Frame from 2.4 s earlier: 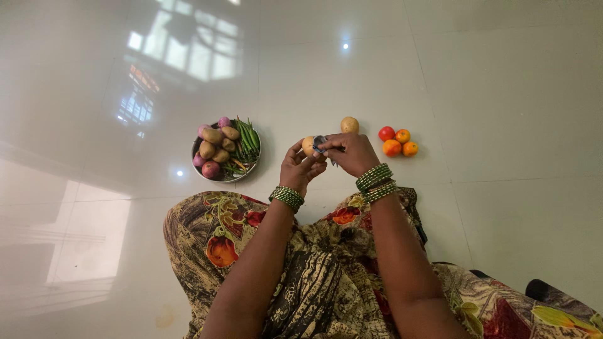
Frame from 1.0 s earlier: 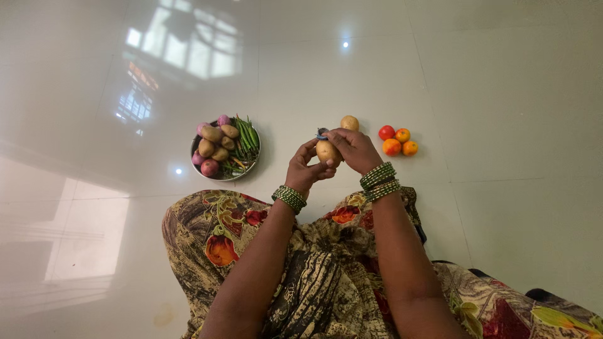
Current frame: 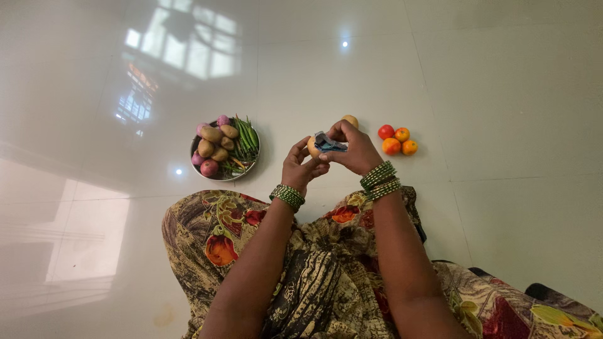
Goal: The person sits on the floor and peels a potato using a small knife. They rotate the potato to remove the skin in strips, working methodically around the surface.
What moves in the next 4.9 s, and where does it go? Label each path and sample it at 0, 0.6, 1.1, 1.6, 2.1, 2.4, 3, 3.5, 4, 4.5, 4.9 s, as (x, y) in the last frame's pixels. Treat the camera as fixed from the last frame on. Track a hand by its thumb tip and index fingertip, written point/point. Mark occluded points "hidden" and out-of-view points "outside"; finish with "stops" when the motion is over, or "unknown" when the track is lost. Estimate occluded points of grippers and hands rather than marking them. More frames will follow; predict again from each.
right hand: (321, 157)/(331, 136) (320, 153)/(318, 142) (326, 142)/(326, 138) (337, 136)/(333, 133) (332, 145)/(327, 137) (327, 149)/(321, 140) (333, 140)/(325, 135) (336, 136)/(330, 133) (331, 139)/(329, 135) (325, 151)/(322, 141) (324, 147)/(322, 138)

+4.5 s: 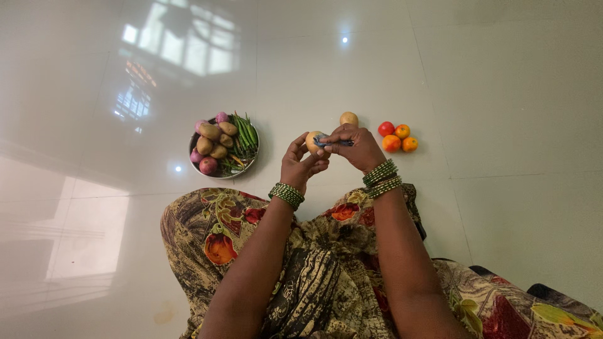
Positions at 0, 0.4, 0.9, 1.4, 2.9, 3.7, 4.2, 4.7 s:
light brown potato: (317, 143) (319, 145) (325, 147) (324, 145) (328, 150) (323, 146) (320, 144) (326, 148)
small blue-grey cloth: (327, 142) (328, 140) (331, 133) (335, 132) (334, 133) (337, 140) (327, 143) (334, 134)
left hand: (321, 151)/(309, 134) (323, 153)/(311, 134) (327, 156)/(316, 135) (327, 155)/(315, 133) (333, 164)/(321, 134) (324, 151)/(315, 131) (323, 151)/(312, 134) (328, 155)/(317, 134)
right hand: (326, 149)/(322, 140) (325, 146)/(322, 137) (333, 136)/(326, 130) (338, 137)/(332, 132) (337, 135)/(330, 133) (338, 140)/(334, 134) (329, 149)/(326, 142) (335, 140)/(331, 132)

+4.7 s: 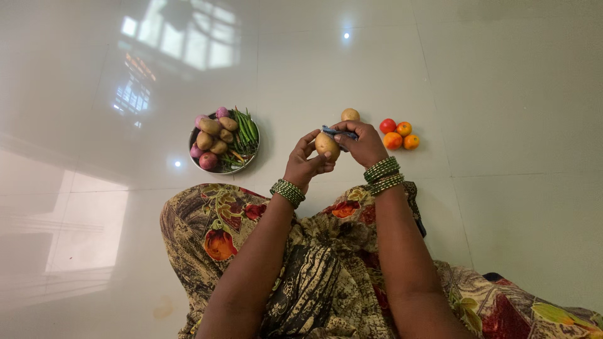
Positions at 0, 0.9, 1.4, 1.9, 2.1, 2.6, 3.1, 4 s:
small blue-grey cloth: (335, 132) (339, 145) (336, 150) (337, 138) (337, 138) (339, 137) (338, 143) (334, 139)
right hand: (337, 138)/(332, 130) (337, 145)/(337, 138) (333, 151)/(330, 144) (338, 141)/(332, 135) (340, 138)/(334, 134) (341, 137)/(335, 134) (338, 145)/(334, 135) (334, 144)/(329, 136)

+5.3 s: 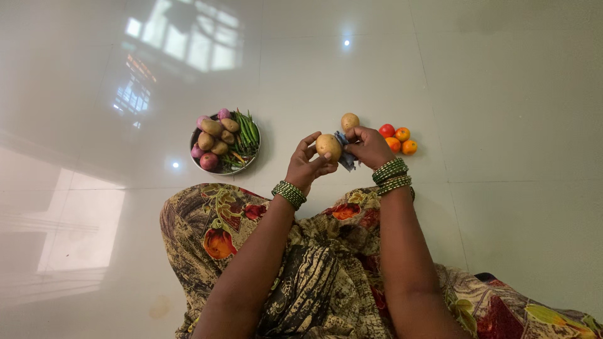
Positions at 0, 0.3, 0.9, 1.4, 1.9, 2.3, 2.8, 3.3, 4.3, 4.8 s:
small blue-grey cloth: (345, 149) (343, 152) (340, 147) (342, 141) (342, 137) (341, 138) (332, 144) (339, 136) stops
right hand: (345, 147)/(345, 142) (342, 152)/(342, 145) (339, 147)/(333, 141) (340, 139)/(334, 133) (343, 138)/(337, 133) (341, 141)/(335, 133) (334, 152)/(328, 144) (339, 140)/(332, 132) stops

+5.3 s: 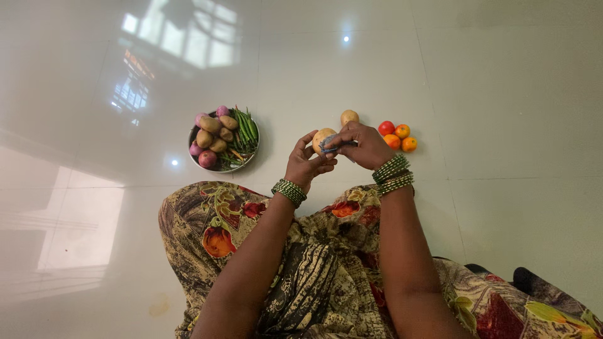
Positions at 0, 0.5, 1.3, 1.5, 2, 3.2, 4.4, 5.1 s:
light brown potato: (325, 142) (327, 144) (334, 150) (336, 150) (333, 149) (327, 143) (330, 144) (325, 139)
small blue-grey cloth: (332, 146) (334, 139) (336, 134) (338, 133) (334, 134) (334, 136) (345, 135) (332, 142)
left hand: (330, 155)/(317, 132) (332, 156)/(318, 132) (337, 164)/(328, 135) (338, 164)/(329, 135) (337, 162)/(328, 134) (331, 156)/(318, 130) (334, 157)/(324, 129) (329, 154)/(319, 128)
right hand: (334, 153)/(326, 144) (340, 143)/(329, 137) (347, 134)/(336, 131) (348, 132)/(338, 131) (345, 132)/(332, 131) (340, 140)/(330, 132) (347, 136)/(339, 125) (335, 150)/(330, 140)

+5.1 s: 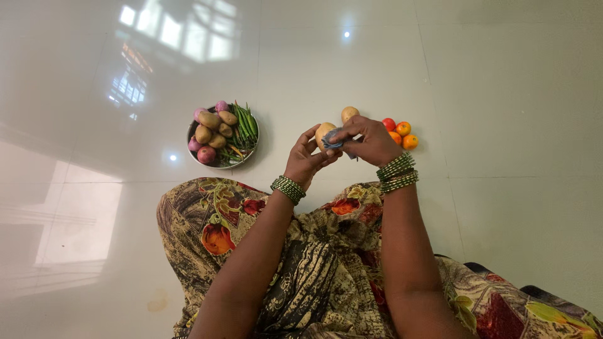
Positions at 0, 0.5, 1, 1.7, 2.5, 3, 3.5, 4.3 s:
light brown potato: (327, 137) (327, 138) (337, 146) (339, 147) (335, 149) (335, 150) (338, 149) (340, 145)
small blue-grey cloth: (334, 140) (336, 140) (343, 130) (338, 126) (332, 148) (334, 143) (339, 132) (341, 126)
left hand: (332, 152)/(321, 126) (333, 153)/(321, 125) (340, 160)/(330, 132) stops
right hand: (338, 148)/(333, 139) (337, 147)/(331, 137) (343, 133)/(337, 127) (346, 128)/(341, 128) (332, 154)/(329, 148) (332, 147)/(330, 141) (339, 135)/(339, 131) (349, 127)/(344, 127)

